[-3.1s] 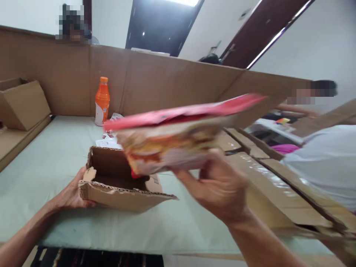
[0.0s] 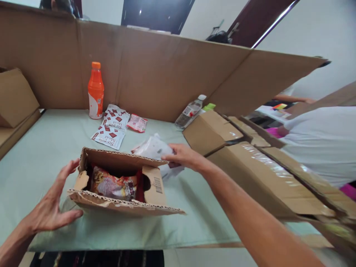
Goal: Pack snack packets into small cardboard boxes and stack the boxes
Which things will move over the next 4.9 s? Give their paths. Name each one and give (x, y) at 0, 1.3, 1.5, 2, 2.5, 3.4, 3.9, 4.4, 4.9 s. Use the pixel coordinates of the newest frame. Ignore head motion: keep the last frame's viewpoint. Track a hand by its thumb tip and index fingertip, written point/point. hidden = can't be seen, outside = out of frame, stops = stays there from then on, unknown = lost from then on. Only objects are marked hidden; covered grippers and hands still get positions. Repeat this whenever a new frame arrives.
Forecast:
small cardboard box with barcode: (121, 185) (126, 198) (126, 203) (124, 202) (126, 194) (125, 184) (122, 186) (138, 178) (191, 131)
red snack bag: (116, 185) (112, 190) (100, 185) (114, 193) (103, 180) (122, 192) hidden hidden hidden
white Super Meal packet: (156, 152) (129, 173) (123, 178) (104, 171) (106, 172) (122, 178) hidden hidden hidden
left hand: (78, 204)/(73, 164) (105, 214)/(129, 202) (105, 215)/(130, 198) (95, 232)/(134, 205) (97, 228)/(127, 200) (87, 190)/(91, 162) (84, 175)/(99, 166) unknown

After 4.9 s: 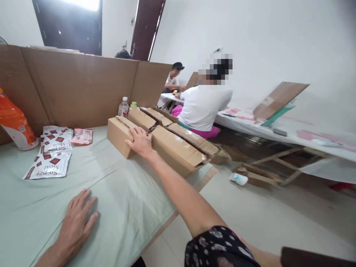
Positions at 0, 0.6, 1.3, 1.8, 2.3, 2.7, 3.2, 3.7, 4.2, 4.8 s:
white Super Meal packet: (49, 165) (49, 165) (41, 168) (41, 166) (58, 173) (90, 176) (77, 180) (78, 179) (72, 165) (63, 157)
left hand: (93, 211)/(96, 200) (93, 210)/(97, 200) (94, 210)/(95, 200) (93, 208)/(94, 201) (93, 204)/(91, 197) (84, 200)/(82, 195) (82, 199)/(81, 193) (73, 190)/(75, 187) (92, 204)/(92, 199) (100, 207)/(98, 202)
right hand: (128, 140)/(129, 130) (84, 180)/(86, 163) (48, 179)/(57, 167) (52, 173)/(54, 173) (78, 176)/(77, 178) (109, 172)/(106, 174) (93, 179)/(92, 176) (92, 173)/(94, 172) (75, 161)/(78, 162) (84, 181)/(81, 179)

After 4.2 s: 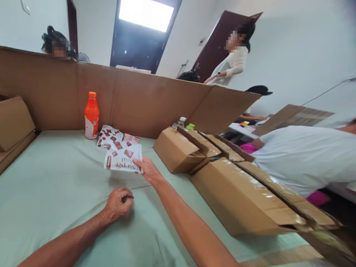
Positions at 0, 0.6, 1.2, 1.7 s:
white Super Meal packet: (123, 157) (114, 148) stops
small cardboard box with torn edges: (14, 122) (14, 122) (14, 122) (11, 129)
left hand: (136, 198)/(134, 194) (140, 205)/(137, 200) (69, 147)/(67, 139) (16, 120)/(10, 117)
right hand: (129, 155)/(129, 157) (126, 175)/(122, 172) (121, 179)/(120, 171) (118, 176)/(118, 169)

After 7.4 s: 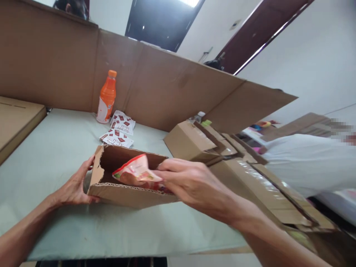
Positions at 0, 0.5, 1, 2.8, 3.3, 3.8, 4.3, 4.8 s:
white Super Meal packet: (117, 139) (117, 139) (117, 139) hidden (164, 153) (162, 149) (142, 168) (116, 177)
small cardboard box with torn edges: (131, 179) (128, 175) (130, 177) hidden hidden (127, 180) (138, 188) (126, 177)
pink snack packet: (139, 174) (109, 175) hidden hidden hidden (124, 191) (122, 193) hidden
left hand: (100, 199)/(95, 154) (98, 197)/(92, 152) (119, 198)/(134, 185) unknown
right hand: (158, 177)/(155, 191) (139, 190)/(130, 198) (146, 170)/(134, 174) unknown

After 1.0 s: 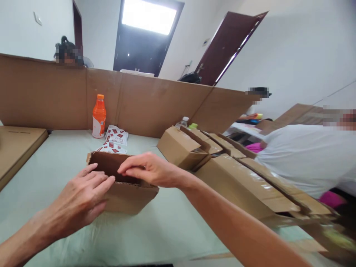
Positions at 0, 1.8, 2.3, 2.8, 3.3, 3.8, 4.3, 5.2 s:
white Super Meal packet: (113, 148) hidden (156, 159) (153, 156) (132, 173) (112, 186) stops
white Super Meal packet: (117, 136) (117, 136) (117, 136) (117, 136) (117, 136) (117, 136) (117, 136) (125, 143)
small cardboard box with torn edges: (122, 184) hidden hidden (121, 187) (132, 195) (121, 185) stops

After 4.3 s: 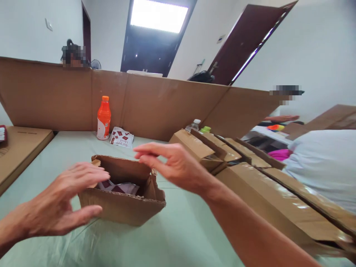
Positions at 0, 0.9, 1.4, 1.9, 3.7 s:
white Super Meal packet: (122, 138) (130, 145) (151, 159) (137, 183) (129, 181)
small cardboard box with torn edges: (123, 191) (123, 191) (127, 192) (131, 193) hidden
left hand: (99, 202)/(111, 179) (96, 167)/(94, 164) (98, 165)/(96, 162) (101, 170)/(99, 166) unknown
right hand: (137, 157)/(128, 155) (134, 145)/(136, 146) (159, 168)/(164, 173) (167, 186)/(147, 178) (166, 219)/(168, 184)

